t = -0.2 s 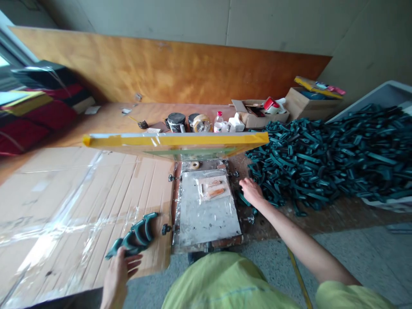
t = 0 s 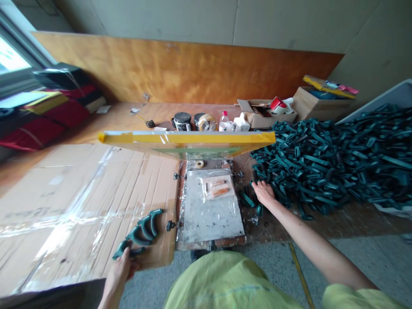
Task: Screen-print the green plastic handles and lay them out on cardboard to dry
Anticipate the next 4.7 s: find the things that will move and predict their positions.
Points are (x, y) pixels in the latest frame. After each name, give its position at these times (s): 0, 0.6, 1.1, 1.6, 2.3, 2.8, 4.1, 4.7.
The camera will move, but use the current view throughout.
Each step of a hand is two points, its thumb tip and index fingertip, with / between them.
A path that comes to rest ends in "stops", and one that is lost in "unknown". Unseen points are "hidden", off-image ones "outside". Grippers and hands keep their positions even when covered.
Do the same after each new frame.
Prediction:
screen-printing frame with green mesh: (190, 144) (190, 144) (200, 206) (203, 205) (201, 207) (200, 145) (215, 142) (215, 142)
small ink-covered squeegee: hidden hidden (211, 156) (213, 184) (211, 161) hidden hidden hidden
nested bunch of green handles: (144, 230) (144, 230) (144, 230) (144, 230) (144, 230) (144, 230) (144, 230) (133, 239)
green plastic handle: hidden hidden hidden hidden hidden hidden (238, 182) (223, 186)
left hand: (130, 247)/(133, 259) (140, 161)/(151, 160) (165, 202)/(169, 196) (174, 209)/(173, 202) (169, 204)/(169, 198) (140, 150)/(159, 154) unknown
right hand: (259, 189)/(254, 186) (219, 188)/(212, 188) (232, 164)/(229, 157) (221, 185)/(216, 188) (213, 166)/(207, 154) (223, 186)/(222, 180) (240, 185)/(239, 181) (225, 189)/(224, 185)

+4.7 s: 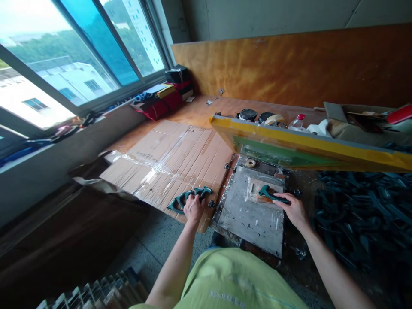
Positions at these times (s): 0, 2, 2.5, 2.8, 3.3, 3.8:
screen-printing frame with green mesh: (290, 148) (290, 148) (290, 148) (290, 148) (290, 148) (254, 196)
nested bunch of green handles: (191, 199) (197, 140) (199, 128) stops
green plastic handle: (272, 196) (257, 190) (256, 191) (256, 191) (255, 192) hidden
left hand: (203, 200)/(200, 200) (206, 150)/(202, 148) (207, 135)/(202, 131) (209, 146)/(205, 141) (210, 146)/(212, 146) (217, 168)/(222, 169)
right hand: (274, 199)/(273, 195) (265, 195)/(260, 189) unknown

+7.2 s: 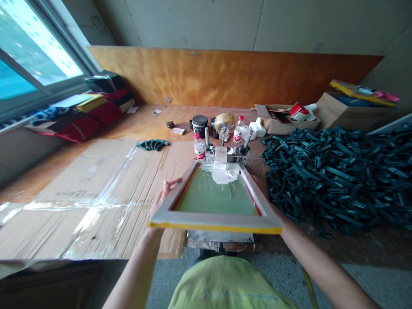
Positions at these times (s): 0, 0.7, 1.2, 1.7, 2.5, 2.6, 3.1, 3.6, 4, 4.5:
screen-printing frame with green mesh: (217, 197) (215, 207) (215, 206) (218, 175) (215, 146) (215, 146) (215, 146) (218, 194) (216, 205) (215, 205)
small ink-covered squeegee: (220, 155) (224, 185) (226, 190) (224, 154) (224, 154) (224, 154) (224, 154) (224, 154) (226, 169) (223, 181)
green plastic handle: hidden hidden hidden (225, 191) (152, 218) (152, 219) (161, 214) stops
left hand: (172, 183)/(181, 182) (188, 206)/(187, 202) (188, 206)/(187, 202) (168, 165)/(180, 165) (159, 214)/(162, 225) (160, 215)/(160, 227) (168, 173)/(171, 177) (171, 180)/(181, 181) (189, 205)/(188, 198) (189, 205)/(189, 201)

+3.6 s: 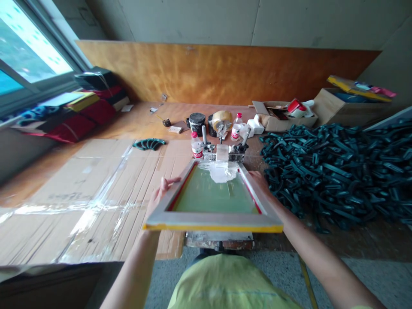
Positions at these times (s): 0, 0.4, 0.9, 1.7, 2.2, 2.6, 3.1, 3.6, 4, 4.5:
screen-printing frame with green mesh: (216, 196) (214, 206) (214, 206) (216, 166) (212, 146) (212, 146) (212, 146) (216, 196) (216, 205) (215, 205)
small ink-covered squeegee: (222, 154) (224, 168) (222, 180) (223, 151) (223, 151) (223, 151) (223, 151) (223, 151) (224, 165) (223, 181)
green plastic handle: hidden hidden hidden (226, 188) (196, 204) (145, 226) stops
left hand: (168, 181)/(178, 181) (188, 205)/(186, 198) (187, 205)/(187, 201) (164, 155)/(177, 159) (203, 207)/(210, 213) (154, 224)/(155, 235) (169, 164)/(174, 170) (168, 183)/(180, 182) (189, 205)/(184, 197) (188, 206)/(186, 199)
right hand: (245, 178)/(239, 173) (224, 173)/(221, 172) (229, 183)/(225, 186) (242, 169)/(243, 168) (213, 213)/(211, 211) (283, 194)/(280, 187) (230, 191)/(229, 188) unknown

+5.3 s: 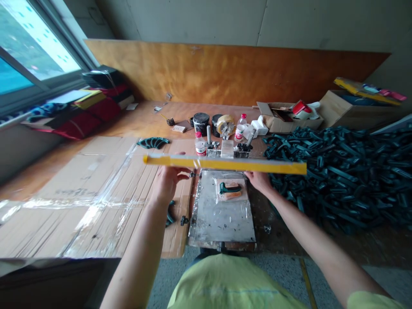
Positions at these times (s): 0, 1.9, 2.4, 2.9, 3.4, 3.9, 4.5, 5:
screen-printing frame with green mesh: (225, 165) (229, 149) stops
green plastic handle: (229, 189) hidden hidden (212, 211) (221, 210) (224, 222) (220, 213) (215, 208)
crumpled white tissue: hidden hidden hidden (263, 152) (255, 185) (222, 207) (230, 203) (224, 207)

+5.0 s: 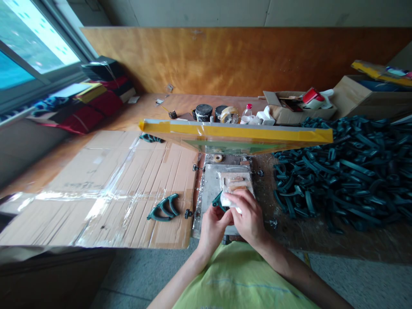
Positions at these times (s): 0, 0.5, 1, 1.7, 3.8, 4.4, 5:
green plastic handle: (220, 202) (224, 208) (225, 204) (229, 207) (268, 191) (267, 173) (231, 182)
crumpled white tissue: (229, 201) (232, 198) (238, 196) (251, 186) hidden hidden hidden
left hand: (233, 209)/(228, 209) (235, 214)/(231, 211) (234, 209)/(229, 208) (239, 212)/(233, 211) (270, 196)/(265, 195) (243, 201)/(239, 198) (172, 152)/(179, 150)
right hand: (234, 202)/(224, 196) (223, 201)/(227, 196) (232, 192)/(232, 192) (243, 182)/(247, 187) (339, 153)/(328, 151) (269, 176)/(269, 172) (239, 185)/(232, 181)

